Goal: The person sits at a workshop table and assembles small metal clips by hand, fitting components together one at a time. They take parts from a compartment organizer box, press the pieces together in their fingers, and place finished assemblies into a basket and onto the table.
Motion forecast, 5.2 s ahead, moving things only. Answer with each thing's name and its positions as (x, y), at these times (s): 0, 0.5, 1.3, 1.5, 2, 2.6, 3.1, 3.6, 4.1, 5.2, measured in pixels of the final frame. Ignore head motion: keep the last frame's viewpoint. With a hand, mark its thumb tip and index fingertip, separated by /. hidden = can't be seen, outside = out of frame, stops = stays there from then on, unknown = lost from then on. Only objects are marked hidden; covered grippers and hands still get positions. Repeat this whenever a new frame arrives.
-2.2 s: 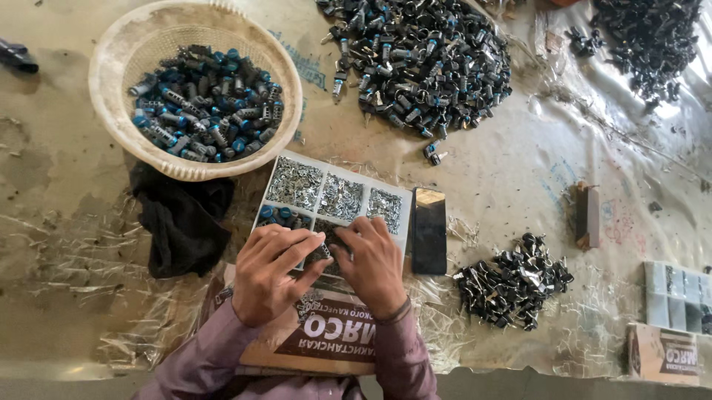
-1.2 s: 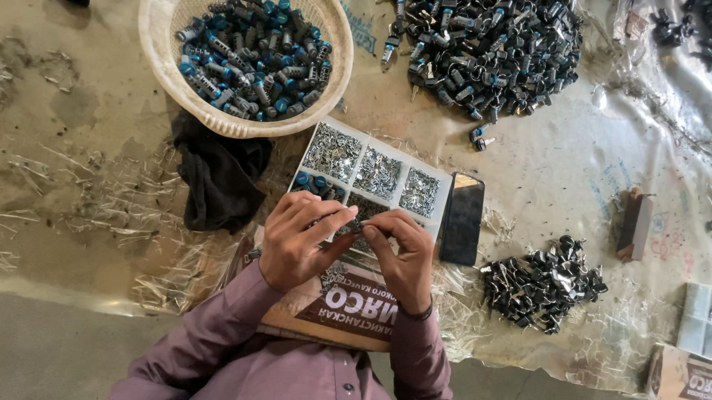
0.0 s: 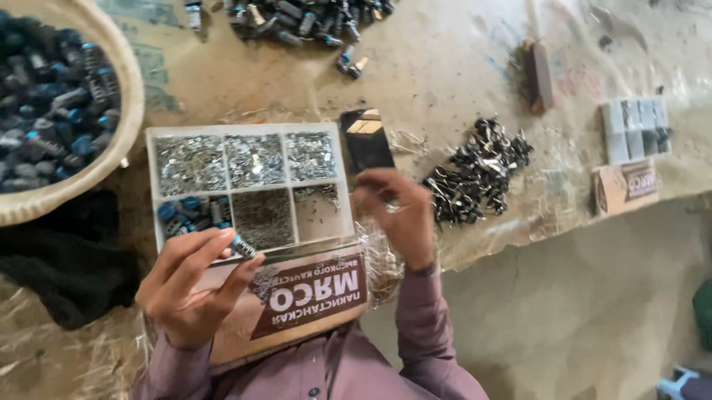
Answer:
grey slotted lock cylinder with blue cap: (243, 248) (242, 245) (258, 325) (281, 335) (296, 320) (289, 316) (289, 317) (290, 315) (285, 300) (283, 304)
small metal key with black head: hidden (487, 161) (356, 281) (339, 288) (342, 281) (377, 248) stops
left hand: (256, 253)/(229, 232) (254, 253)/(227, 232) (273, 334)/(242, 312) (294, 345)/(269, 323) (303, 329)/(288, 307) (300, 324)/(277, 304) (298, 324)/(275, 303) (299, 322)/(277, 301) (296, 310)/(273, 288) (293, 314)/(273, 291)
right hand: (363, 197)/(366, 180) (471, 142)/(473, 140) (325, 273)/(344, 271) (318, 281)/(333, 276) (345, 284)/(351, 272) (384, 254)/(390, 248) (326, 260)/(347, 245) (344, 260)/(355, 249) (299, 155)/(305, 131) (349, 222)/(348, 213)

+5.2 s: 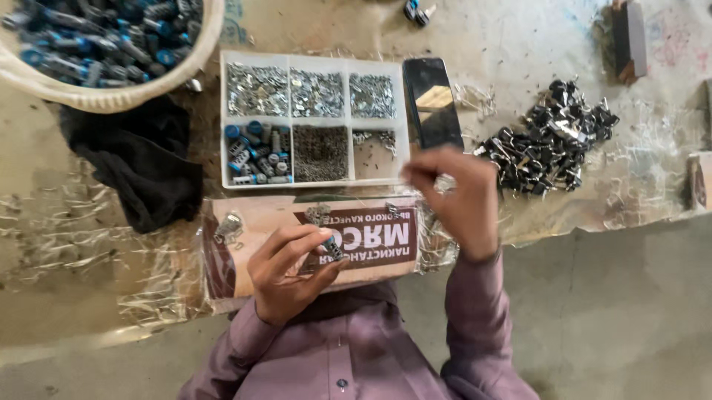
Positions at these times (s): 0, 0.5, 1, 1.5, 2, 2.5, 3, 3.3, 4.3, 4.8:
grey slotted lock cylinder with blue cap: (333, 248) (332, 245) (327, 225) (321, 223) (318, 233) (319, 244) (312, 240) (311, 239) (314, 231) (347, 314)
left hand: (342, 261)/(325, 232) (343, 257)/(325, 229) (338, 235)/(320, 209) (336, 238)/(316, 209) (332, 242)/(313, 216) (331, 253)/(312, 229) (326, 248)/(303, 223) (322, 247)/(301, 224) (328, 238)/(304, 218) (350, 319)/(337, 293)
right hand: (407, 173)/(407, 163) (417, 192)/(419, 180) (354, 82)/(352, 60) (387, 111)/(384, 105) (397, 215)/(398, 204) (409, 264)/(414, 253) (399, 234)/(409, 225) (395, 242)/(409, 231) (423, 239)/(432, 230) (355, 309)/(351, 287)

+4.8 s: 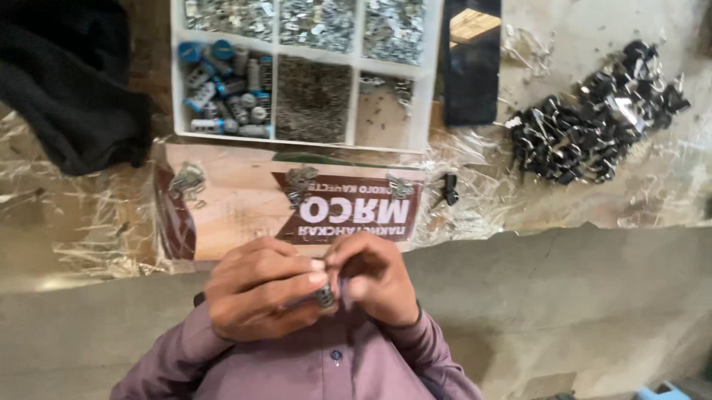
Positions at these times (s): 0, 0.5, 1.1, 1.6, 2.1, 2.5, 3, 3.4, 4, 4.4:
grey slotted lock cylinder with blue cap: (325, 294) (125, 262) (303, 272) (340, 263) (338, 254) (287, 237) (324, 255) (335, 253) (340, 256) (337, 247)
left hand: (327, 296)/(315, 272) (158, 265)/(90, 249) (307, 286)/(301, 252) (338, 282)/(334, 244) (332, 270)/(331, 238) (289, 252)/(271, 218) (328, 271)/(314, 237) (335, 271)/(327, 237) (337, 274)/(339, 241) (338, 267)/(332, 232)
right hand: (335, 282)/(334, 255) (236, 251)/(225, 198) (349, 257)/(353, 254) (355, 252)/(368, 251) (354, 246)/(358, 231) (307, 255)/(318, 206) (356, 242)/(363, 237) (359, 252)/(363, 244) (357, 259)/(360, 241) (352, 260)/(396, 213)

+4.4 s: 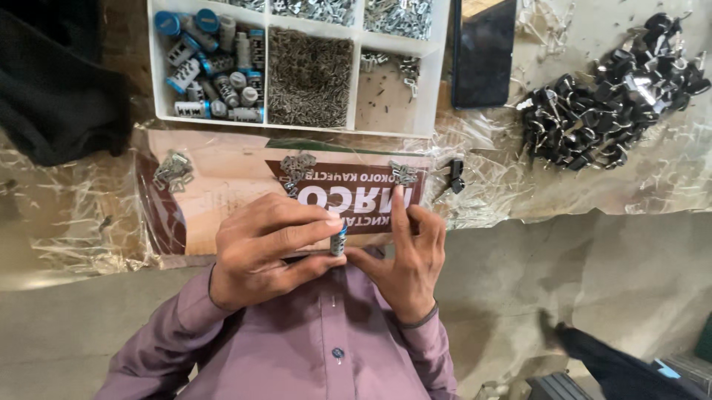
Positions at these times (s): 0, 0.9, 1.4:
grey slotted lock cylinder with blue cap: (337, 239) (351, 252) (352, 251)
left hand: (338, 259)/(332, 223) (346, 271)/(348, 233) (348, 267)/(351, 233)
right hand: (353, 250)/(399, 200) (360, 248)/(374, 248) (367, 244)/(367, 246)

